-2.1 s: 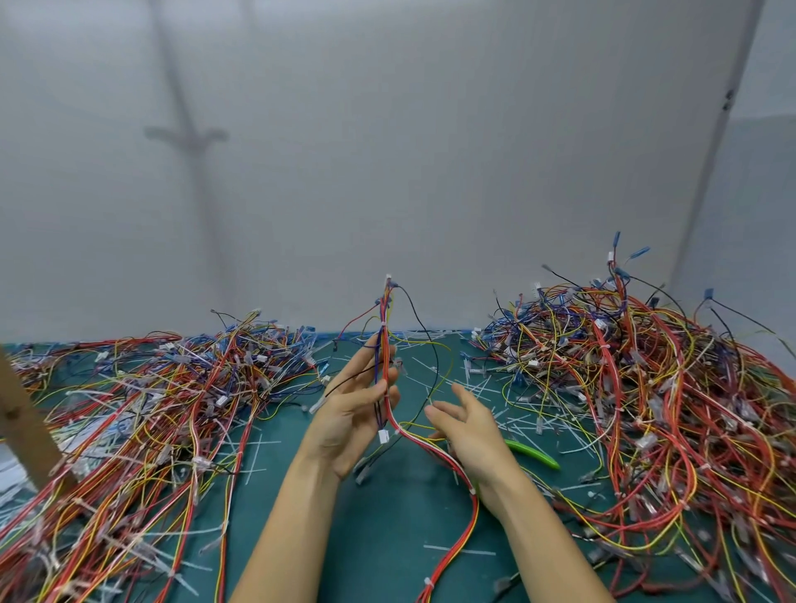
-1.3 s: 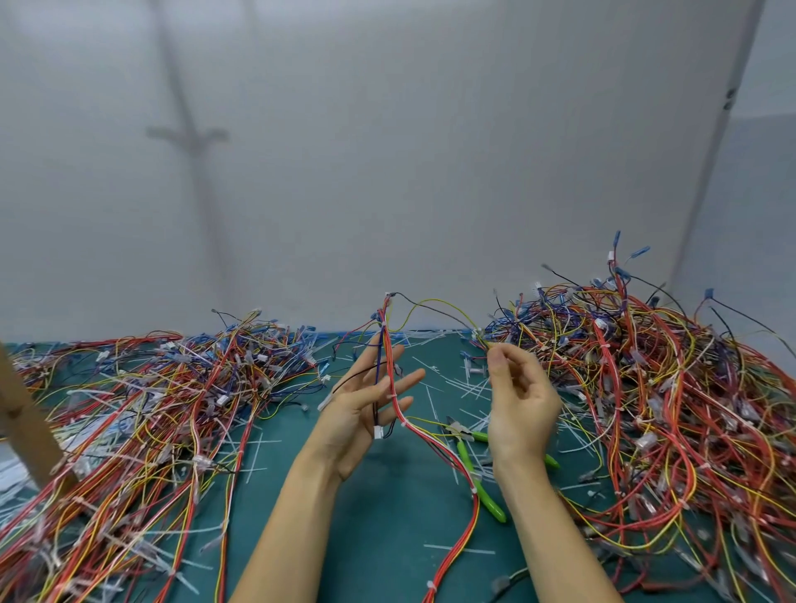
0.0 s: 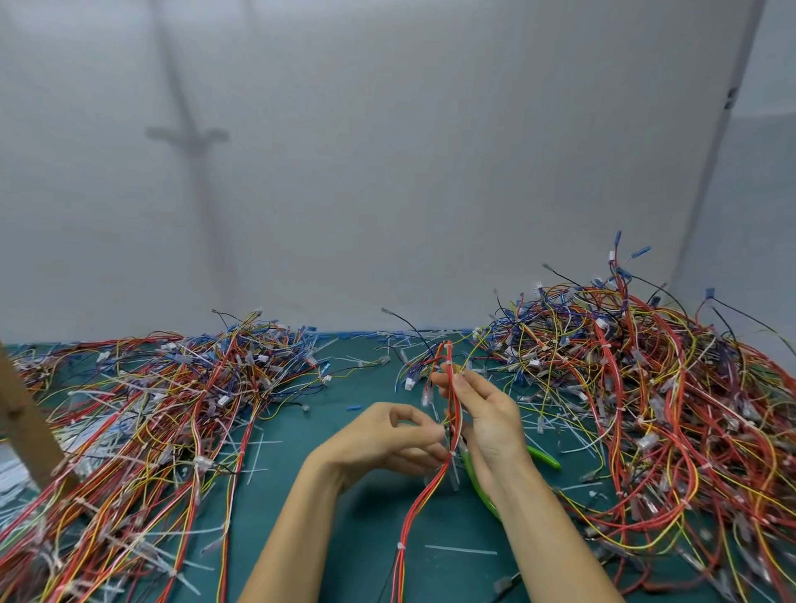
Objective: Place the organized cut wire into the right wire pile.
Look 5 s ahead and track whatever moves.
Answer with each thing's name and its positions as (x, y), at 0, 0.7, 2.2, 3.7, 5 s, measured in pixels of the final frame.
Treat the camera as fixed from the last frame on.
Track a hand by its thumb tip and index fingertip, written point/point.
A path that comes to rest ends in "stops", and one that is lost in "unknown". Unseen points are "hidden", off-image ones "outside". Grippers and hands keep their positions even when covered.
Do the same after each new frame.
red and yellow wire harness: (448, 448) (400, 406) (452, 308) (463, 375) (449, 395)
left hand: (446, 428)/(437, 433) (407, 374)/(398, 365) (409, 418)/(415, 402) (456, 418)/(461, 391) (450, 399)/(458, 393)
right hand: (450, 376)/(438, 369) (408, 404)/(403, 403) (463, 374)/(456, 358) (459, 377)/(449, 373) (465, 356)/(463, 337)

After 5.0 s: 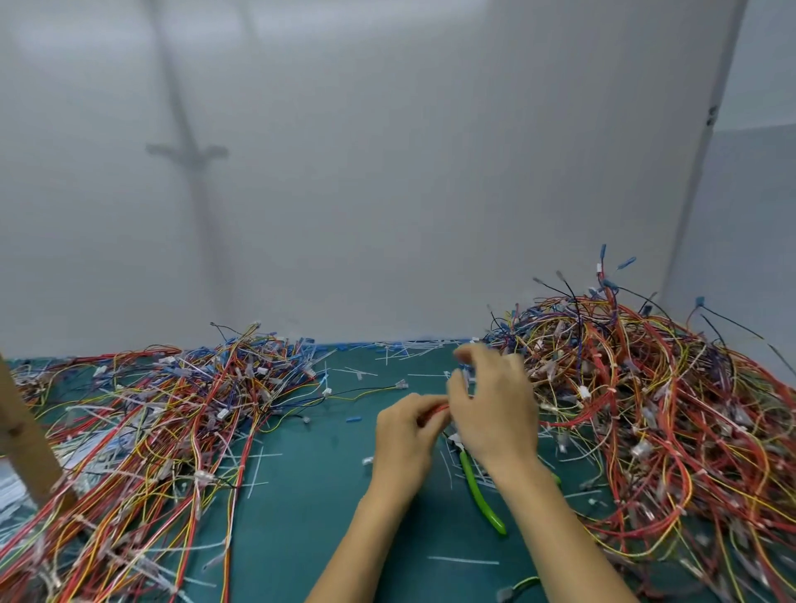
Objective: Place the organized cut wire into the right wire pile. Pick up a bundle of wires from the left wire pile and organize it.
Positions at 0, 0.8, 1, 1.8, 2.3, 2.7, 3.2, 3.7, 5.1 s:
red and yellow wire harness: (450, 404) (577, 417) (587, 450) (587, 450) (587, 450) (574, 451) (573, 453) (599, 462) (603, 482)
green-handled cutting pliers: (479, 472) (479, 472) (479, 472) (455, 447) (417, 447) (406, 435) (412, 441) (376, 435) (357, 434)
left hand: (450, 409)/(458, 402) (437, 402)/(437, 406) (416, 394)/(420, 398) (455, 437)/(443, 461) (410, 435)/(396, 450) (395, 419)/(394, 432) (400, 424)/(407, 423) (356, 421)/(358, 427) (332, 412)/(339, 410)
right hand: (464, 366)/(462, 347) (521, 410)/(516, 407) (459, 412)/(472, 401) (472, 435)/(488, 395) (466, 408)/(455, 406) (481, 421)/(472, 428) (472, 398)/(491, 446) (503, 430)/(527, 427) (478, 392)/(469, 388)

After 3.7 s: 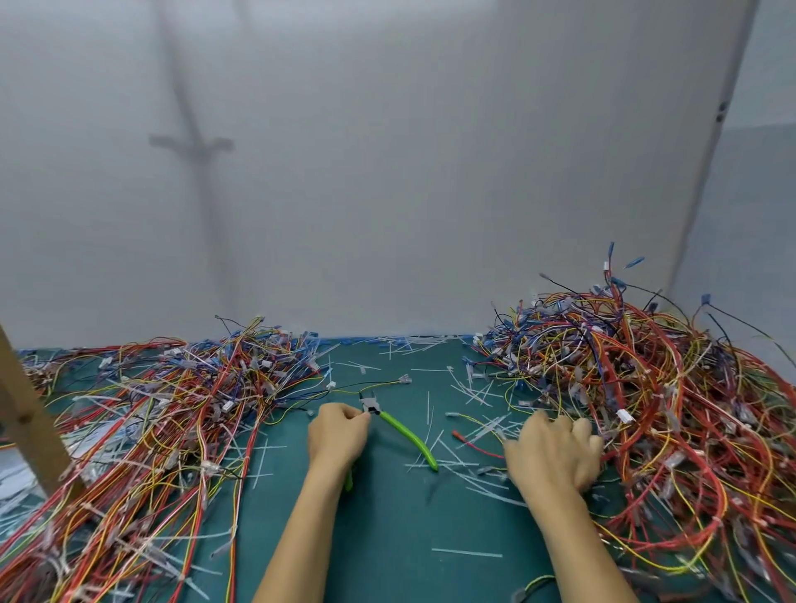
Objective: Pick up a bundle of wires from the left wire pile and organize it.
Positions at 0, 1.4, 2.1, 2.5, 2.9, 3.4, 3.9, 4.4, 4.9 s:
red and yellow wire harness: (603, 458) (606, 478) hidden hidden hidden hidden hidden hidden hidden
green-handled cutting pliers: (382, 429) (360, 428) (394, 437) (417, 452) (437, 446) (435, 446) (406, 453) stops
red and yellow wire harness with cable ties: (247, 459) (247, 459) (247, 459) (247, 459) (247, 462) (301, 442) (388, 435) (382, 432) (376, 433)
left hand: (361, 415)/(362, 421) (337, 405)/(343, 403) (368, 416)/(376, 411) (359, 402)/(364, 392) (282, 414)/(262, 410) (323, 419)/(316, 428) (402, 413)/(411, 385) (376, 365)/(397, 383) (386, 386)/(393, 378)
right hand: (507, 426)/(531, 422) (482, 387)/(473, 383) (479, 399)/(471, 393) (426, 429)/(429, 418) (453, 421)/(457, 415) (450, 422)/(452, 414) (445, 398)/(448, 380) (393, 417)/(386, 381) (417, 428)/(410, 393)

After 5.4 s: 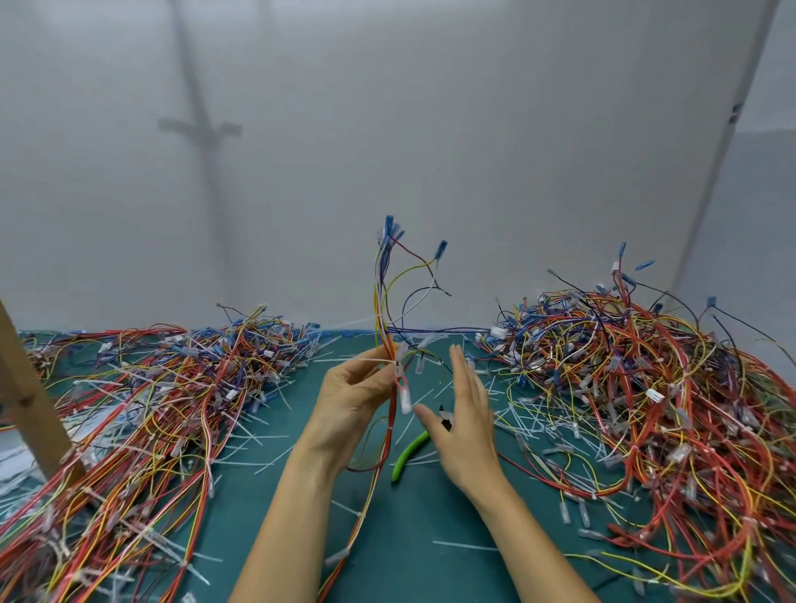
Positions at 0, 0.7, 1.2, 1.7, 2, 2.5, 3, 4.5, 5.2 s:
red and yellow wire harness with cable ties: (391, 416) (375, 411) (398, 398) (434, 393) (440, 393) (433, 415) (429, 408) (394, 386) (431, 388)
left hand: (398, 376)/(410, 357) (372, 354)/(366, 338) (415, 376)/(422, 356) (422, 394)/(445, 383) (434, 396)/(424, 328) (429, 406)/(431, 416) (427, 418)/(433, 409) (388, 359)/(386, 341) (436, 419)/(432, 422)
right hand: (417, 400)/(453, 343) (419, 412)/(403, 409) (435, 372)/(424, 364) (440, 374)/(439, 386) (456, 379)/(452, 384) (482, 364)/(474, 365) (476, 364)/(470, 367) (395, 411)/(393, 410) (430, 387)/(427, 381)

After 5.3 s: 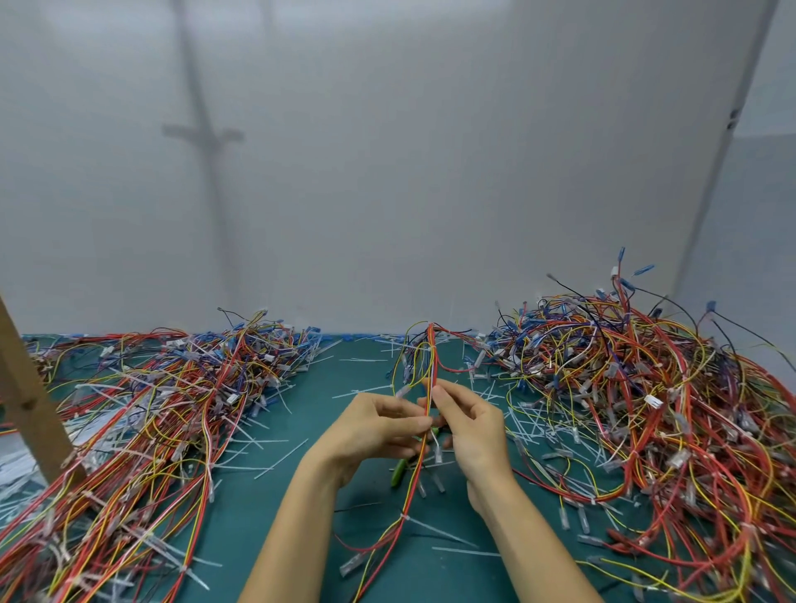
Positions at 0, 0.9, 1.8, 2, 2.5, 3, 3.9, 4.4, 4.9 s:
red and yellow wire harness with cable ties: (430, 392) (408, 380) (428, 360) (428, 359) (384, 410) (410, 381) (415, 400) (394, 394) (415, 390)
left hand: (432, 422)/(433, 421) (354, 348)/(391, 367) (328, 346)/(387, 351) (330, 346)/(387, 351) (357, 362)/(357, 353) (411, 400)/(423, 379) (379, 355)/(399, 363) (393, 362)/(401, 350) (422, 383)/(423, 374)
right hand: (434, 389)/(427, 382) (415, 394)/(397, 401) (429, 388)/(424, 368) (432, 387)/(426, 369) (392, 455)/(391, 433) (452, 380)/(433, 375) (420, 408)/(395, 390) (419, 406)/(407, 381) (453, 365)/(449, 363)

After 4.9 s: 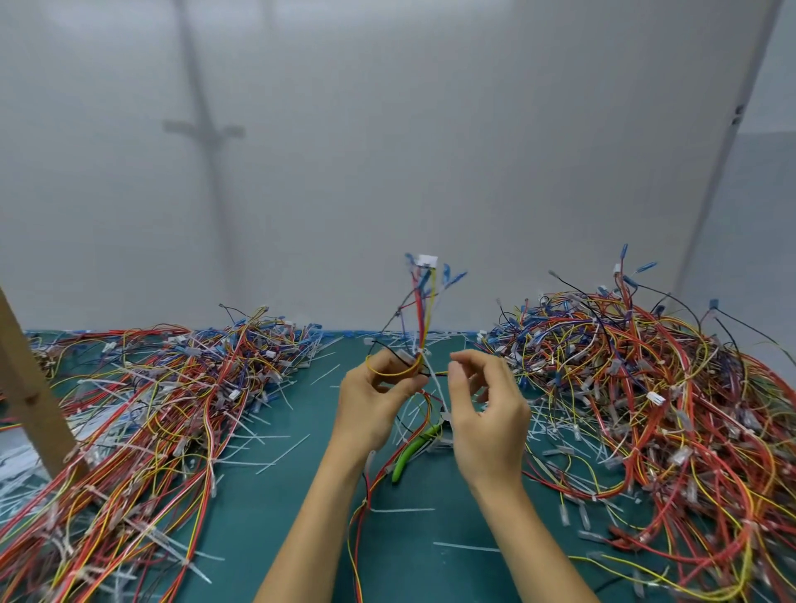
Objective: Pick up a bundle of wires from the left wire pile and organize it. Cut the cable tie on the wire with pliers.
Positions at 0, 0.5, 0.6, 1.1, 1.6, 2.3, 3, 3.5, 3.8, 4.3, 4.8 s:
green-handled cutting pliers: (427, 441) (427, 441) (427, 441) (427, 441) (427, 441) (440, 439) (448, 390) (486, 375) (492, 391) (470, 411) (422, 387)
red and yellow wire harness with cable ties: (417, 385) (428, 388) (435, 389) (427, 393) (418, 403) (372, 414) (366, 415) (366, 415) (368, 415) (371, 413) (379, 414)
left hand: (424, 379)/(424, 370) (441, 391)/(440, 376) (434, 385)/(432, 379) (436, 375)/(428, 370) (433, 381)/(424, 393) (377, 350)/(380, 358) (363, 346)/(371, 356) (363, 348)/(372, 358) (369, 352)/(378, 361) (389, 352)/(393, 360) (401, 360)/(411, 363)
right hand: (455, 361)/(451, 358) (433, 369)/(436, 359) (452, 362)/(447, 351) (448, 365)/(432, 363) (433, 377)/(437, 362) (448, 424)/(462, 423) (470, 376)/(471, 363) (448, 372)/(487, 390) (473, 366)/(484, 382) (456, 360)/(441, 357) (421, 382)/(425, 423)

